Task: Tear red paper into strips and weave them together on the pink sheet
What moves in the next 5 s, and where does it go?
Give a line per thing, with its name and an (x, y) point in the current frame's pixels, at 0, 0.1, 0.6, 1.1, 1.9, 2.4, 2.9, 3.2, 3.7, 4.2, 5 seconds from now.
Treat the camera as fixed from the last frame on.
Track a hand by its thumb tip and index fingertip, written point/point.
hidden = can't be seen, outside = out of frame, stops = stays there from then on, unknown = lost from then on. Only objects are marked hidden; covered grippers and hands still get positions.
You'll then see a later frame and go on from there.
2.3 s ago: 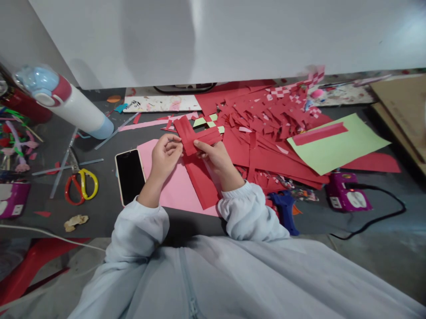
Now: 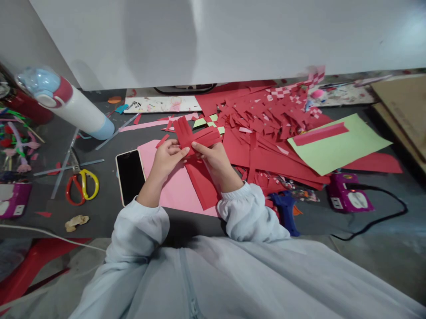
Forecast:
woven red paper strips: (192, 139) (192, 139) (190, 139) (190, 141) (188, 142) (186, 141) (187, 139) (188, 138) (184, 137) stops
left hand: (193, 148)/(181, 145) (194, 148)/(184, 146) (194, 147)/(190, 150) (193, 148)/(191, 152) (194, 151)/(190, 154) (193, 148)/(189, 150) (190, 145)/(187, 150) stops
right hand: (192, 142)/(197, 148) (191, 143)/(195, 147) (191, 143)/(197, 150) (198, 137)/(205, 144) (197, 137)/(203, 147) (194, 139)/(201, 147) (191, 143)/(200, 154) (191, 144)/(200, 151) (191, 142)/(198, 151) (192, 141)/(199, 153) (187, 145)/(191, 151)

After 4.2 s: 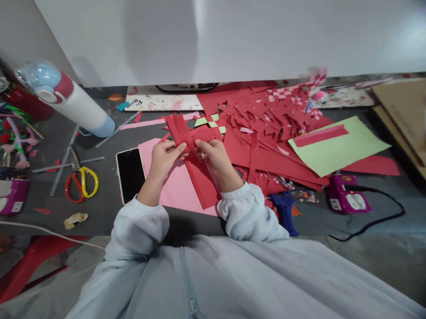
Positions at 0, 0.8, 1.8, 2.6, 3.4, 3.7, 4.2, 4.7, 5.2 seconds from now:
woven red paper strips: (186, 136) (183, 137) (194, 146) (193, 146) (189, 153) (187, 153) (185, 154) (187, 154) (189, 150)
left hand: (191, 142)/(186, 148) (189, 147)/(186, 149) (180, 140)/(182, 138) (187, 144)/(184, 141) (186, 143)/(182, 143) (184, 143)/(183, 140) (185, 141)/(184, 141) (182, 140)/(185, 143) (186, 144)/(181, 145)
right hand: (193, 140)/(199, 152) (188, 144)/(191, 150) (189, 150)/(189, 145) (187, 150)/(188, 150) (183, 157)/(185, 159) (183, 160)/(183, 160) (183, 162)/(184, 163) (182, 161)/(186, 162) (183, 156)/(192, 161)

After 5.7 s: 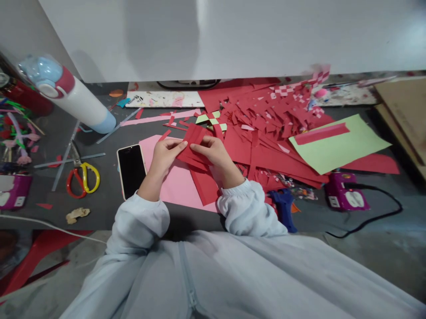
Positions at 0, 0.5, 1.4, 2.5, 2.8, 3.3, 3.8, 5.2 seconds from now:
woven red paper strips: (192, 144) (191, 146) (193, 140) (186, 137) (187, 136) (187, 135) (185, 135) (192, 140)
left hand: (190, 142)/(187, 143) (191, 143)/(186, 145) (190, 141)/(184, 143) (192, 143)/(187, 142) (191, 142)/(187, 143) (187, 136)/(184, 142) (181, 132)/(183, 141) (186, 137)/(182, 139)
right hand: (189, 145)/(188, 141) (187, 147)/(187, 144) (196, 138)/(198, 139) (191, 142)/(193, 143) (188, 146)/(190, 147) (188, 151)/(191, 154) (185, 151)/(191, 156) (188, 144)/(190, 145)

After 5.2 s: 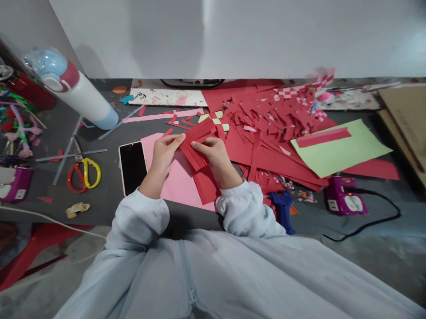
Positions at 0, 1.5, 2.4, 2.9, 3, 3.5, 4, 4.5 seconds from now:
woven red paper strips: (194, 139) (198, 137) (197, 145) (198, 147) (198, 147) (195, 139) stops
left hand: (188, 135)/(185, 137) (197, 141)/(191, 150) (196, 142)/(194, 144) (197, 144)/(195, 145) (198, 144)/(194, 147) (191, 138)/(189, 140) (184, 132)/(179, 137) (185, 132)/(181, 137)
right hand: (190, 143)/(192, 144) (194, 138)/(202, 147) (208, 129)/(209, 134) (205, 131)/(208, 135) (207, 130)/(210, 136) (197, 137)/(198, 143) (192, 144)/(195, 144) (189, 147)/(193, 147)

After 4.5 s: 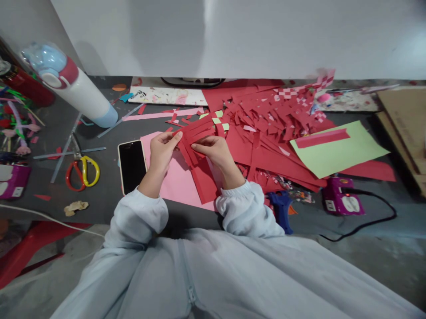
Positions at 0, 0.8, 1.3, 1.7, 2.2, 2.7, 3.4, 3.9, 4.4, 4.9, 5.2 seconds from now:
woven red paper strips: (192, 138) (192, 138) (192, 136) (197, 139) (189, 180) (189, 182) stops
left hand: (185, 131)/(181, 136) (186, 133)/(182, 136) (186, 130)/(181, 134) (192, 132)/(184, 136) (169, 182)/(173, 173) (184, 204)/(183, 191) (185, 204)/(185, 188) (185, 208)/(193, 192) (182, 211)/(192, 200) (184, 209)/(188, 196) (189, 206)/(187, 190)
right hand: (189, 146)/(193, 147) (189, 146)/(192, 148) (187, 144)/(195, 149) (188, 154)/(208, 158) (191, 186)/(206, 190) (194, 184)/(195, 182) (196, 188)/(192, 187) (203, 192)/(200, 192) (201, 200)/(201, 197) (205, 212)/(208, 205) (203, 207)/(205, 204)

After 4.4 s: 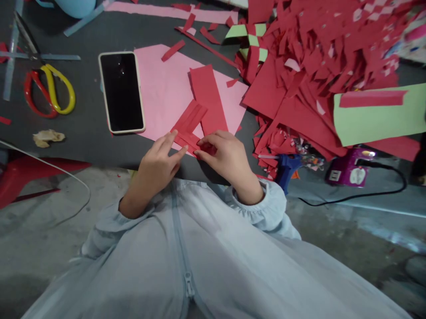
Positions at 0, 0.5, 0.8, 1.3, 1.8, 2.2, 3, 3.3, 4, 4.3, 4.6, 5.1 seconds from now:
left hand: (174, 160)/(188, 149) (177, 157)/(184, 144) (184, 154)/(183, 137) (185, 149)/(187, 139) (185, 151)/(187, 138) (184, 150)/(187, 139) (184, 161)/(188, 147) (184, 161)/(187, 147) (184, 161)/(188, 140) (185, 160)/(187, 143) (187, 159)/(189, 141) (188, 158)/(188, 142)
right hand: (197, 151)/(198, 147) (200, 163)/(205, 156) (199, 158)/(201, 155) (197, 160)/(196, 154) (202, 153)/(198, 151) (200, 154)/(198, 148) (205, 157)/(197, 158) (203, 159)/(197, 160) (204, 158)/(200, 154) (204, 158)/(199, 155) (204, 158)/(199, 156) (208, 151)/(203, 146)

